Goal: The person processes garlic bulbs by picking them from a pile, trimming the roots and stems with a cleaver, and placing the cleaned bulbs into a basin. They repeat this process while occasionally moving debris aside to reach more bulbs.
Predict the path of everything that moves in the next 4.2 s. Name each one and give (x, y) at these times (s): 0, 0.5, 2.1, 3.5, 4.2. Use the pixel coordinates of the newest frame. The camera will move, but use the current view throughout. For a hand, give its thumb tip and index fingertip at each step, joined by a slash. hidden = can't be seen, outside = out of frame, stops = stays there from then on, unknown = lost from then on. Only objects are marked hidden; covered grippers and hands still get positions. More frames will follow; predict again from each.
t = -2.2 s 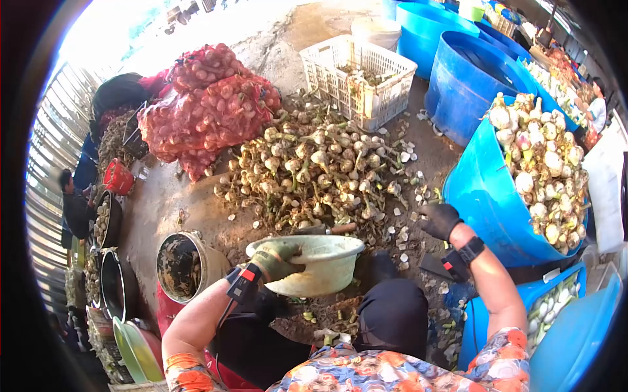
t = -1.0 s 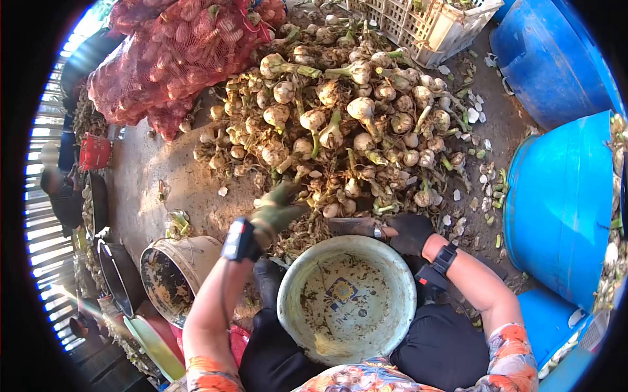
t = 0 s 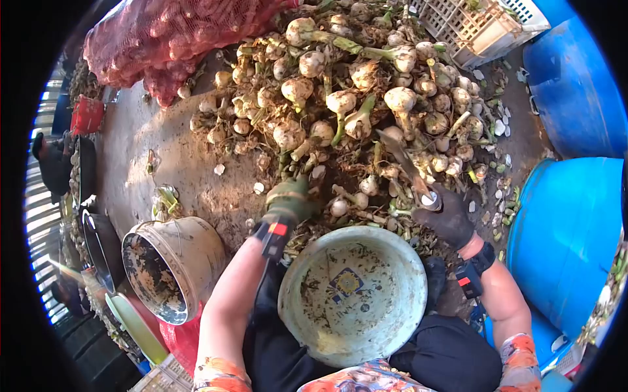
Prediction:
steel cleaver: (405, 167) (351, 221) (421, 221) (375, 257) hidden
garlic bulb: hidden (332, 197) (381, 247) hidden hidden
garlic bulb: hidden hidden hidden (326, 209) (360, 265)
left hand: (321, 197)/(302, 182) (320, 221)/(328, 187) (361, 259)/(369, 238) (327, 212)/(329, 192) (372, 294)/(371, 266)
right hand: (415, 214)/(421, 198) (385, 237)/(390, 222) (395, 249)/(389, 233) (395, 251)/(404, 246) (399, 244)/(399, 240)

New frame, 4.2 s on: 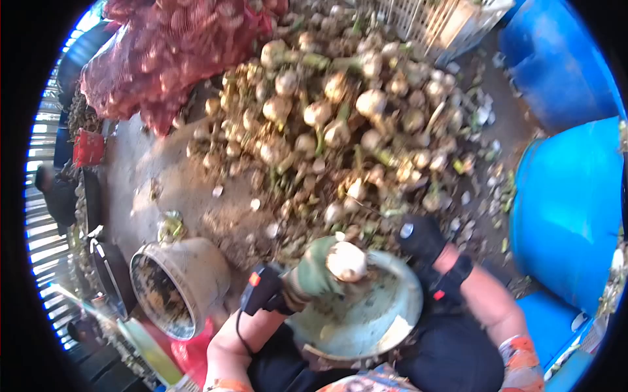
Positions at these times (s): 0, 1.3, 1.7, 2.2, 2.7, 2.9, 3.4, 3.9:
steel cleaver: hidden (377, 227) (397, 204) (403, 200) (385, 228) (379, 243) (379, 251) (420, 197)
garlic bulb: (346, 262) hidden (342, 318) stops
garlic bulb: hidden hidden hidden hidden (362, 188) (371, 205) (385, 230) (412, 224)
left hand: (357, 285)/(355, 260) (372, 324)/(378, 310) (342, 204)/(326, 203) (356, 193)/(339, 189) (335, 177)/(358, 181) (337, 185)/(374, 191) (350, 217)/(384, 236) (406, 230)/(403, 233)
right hand: (390, 241)/(390, 237) (404, 263)/(404, 253) (414, 244)/(416, 229) (414, 242)/(420, 226) (417, 239)/(429, 232) (423, 241)/(428, 237) (413, 251)/(417, 243) (412, 246)/(413, 232)

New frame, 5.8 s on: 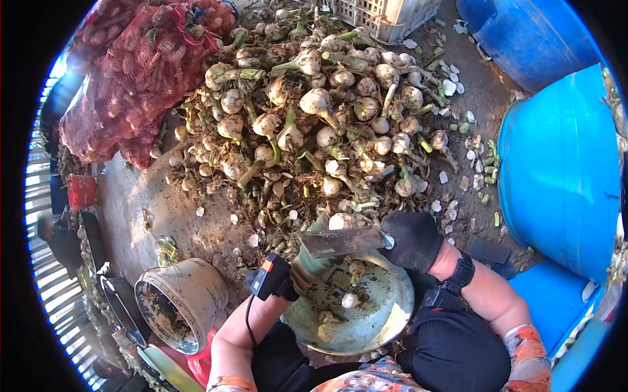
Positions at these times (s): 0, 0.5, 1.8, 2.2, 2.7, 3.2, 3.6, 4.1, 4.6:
steel cleaver: (342, 241) (384, 200) (380, 198) (387, 211) (344, 235) (341, 252) (372, 199) (384, 178) (357, 192)
garlic bulb: (341, 222) (359, 249) (377, 302) stops
garlic bulb: (331, 186) (331, 186) hidden (330, 202) (329, 215) (347, 229) (357, 240) (367, 215) (340, 233)
left hand: (348, 244)/(341, 217) (369, 269)/(369, 250) (326, 170)/(320, 152) (328, 222)/(326, 205) (336, 219)/(336, 203) (358, 249)/(367, 247) (370, 257)/(368, 241) (351, 222)/(359, 221) (335, 221)/(345, 231)
right hand: (381, 243)/(386, 235) (391, 231)/(400, 224) (394, 232)/(403, 224) (396, 231)/(404, 225) (381, 243)/(390, 231) (378, 250)/(382, 240) (379, 241)/(381, 228) (369, 232)/(378, 219) (369, 229)/(378, 218)

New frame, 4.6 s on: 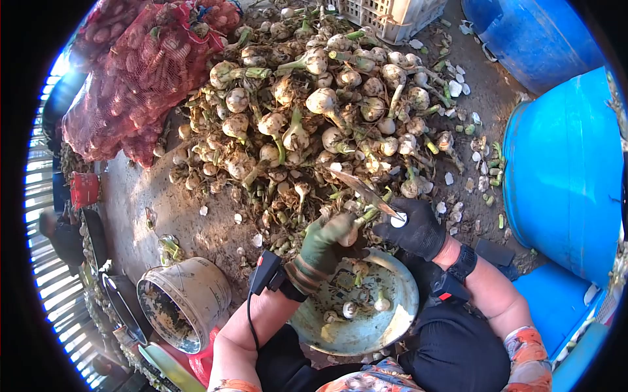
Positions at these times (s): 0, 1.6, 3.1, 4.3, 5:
steel cleaver: (364, 193) (364, 213) (346, 228) (373, 203) (360, 207)
garlic bulb: hidden (278, 223) (290, 209) (312, 213) (327, 264)
left hand: (341, 222)/(352, 233) (258, 202)/(272, 206) (255, 187)/(293, 190) (271, 216)/(334, 210) (329, 251)/(337, 231)
right hand: (376, 231)/(385, 219) (390, 227)/(399, 221) (383, 237)/(390, 228) (371, 254)/(373, 236) (379, 247)/(385, 238)

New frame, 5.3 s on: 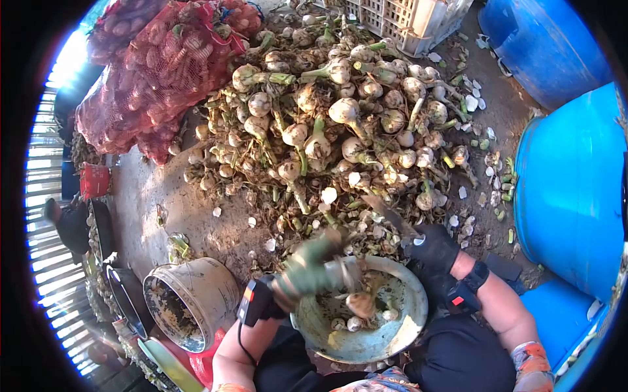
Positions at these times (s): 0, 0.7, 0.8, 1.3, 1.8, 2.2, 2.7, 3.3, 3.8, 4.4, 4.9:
steel cleaver: (391, 217) (359, 243) (350, 261) (353, 276) (393, 206) (409, 194) (391, 205) (386, 209) (392, 203) (341, 258) (388, 217)
garlic bulb: (360, 304) (340, 331) (340, 331) (340, 331) (340, 331) (340, 331) (340, 331) (340, 331) hidden hidden hidden
garlic bulb: hidden (337, 211) (353, 229) (356, 247) (342, 233) (336, 249) (333, 250) (323, 292) stops
garlic bulb: hidden hidden hidden hidden hidden hidden hidden (280, 167) (287, 173) (344, 222) (347, 274)
left hand: (340, 257)/(342, 241) (332, 219)/(340, 199) (322, 214)/(360, 217) (342, 245)/(367, 252) (335, 220)/(354, 225) (316, 235)/(353, 232) (327, 247)/(337, 233) (334, 239)/(327, 215) (299, 180)/(286, 174) (331, 210)/(356, 211) (348, 306)/(364, 261)
right hand: (405, 251)/(410, 243) (398, 248)/(403, 242) (397, 256)/(399, 246) (394, 269)/(394, 254) (396, 251)/(401, 240) (394, 257)/(392, 235) (394, 251)/(397, 242) (400, 251)/(402, 240) (404, 242)/(405, 233) (392, 257)/(391, 242) (411, 235)/(414, 229)

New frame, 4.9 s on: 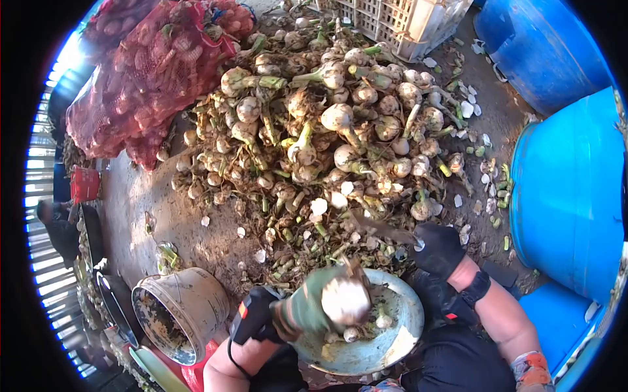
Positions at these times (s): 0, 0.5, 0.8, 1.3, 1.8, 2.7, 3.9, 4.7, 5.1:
steel cleaver: (384, 229) (403, 217) (402, 215) (360, 274) (377, 225) (338, 282) (395, 210) (403, 215) (399, 217)
garlic bulb: (344, 300) (318, 261) (323, 270) (330, 288) hidden hidden hidden hidden hidden
garlic bulb: hidden hidden hidden hidden hidden (343, 253) (351, 280) hidden hidden
left hand: (345, 327)/(360, 280) (323, 264)/(340, 241) (325, 274)/(350, 253) (340, 271)/(345, 264) (291, 201)/(270, 185) (320, 259)/(347, 265) (353, 271)/(364, 256) (338, 195)/(332, 173) (354, 228)/(329, 196)
right hand: (407, 247)/(411, 241) (381, 284)/(382, 266) (381, 276)/(383, 258) (380, 289)/(387, 279) (393, 266)/(394, 252) (388, 279)/(387, 266) (402, 255)/(406, 243) (412, 255)/(414, 241) (413, 255)/(417, 242)

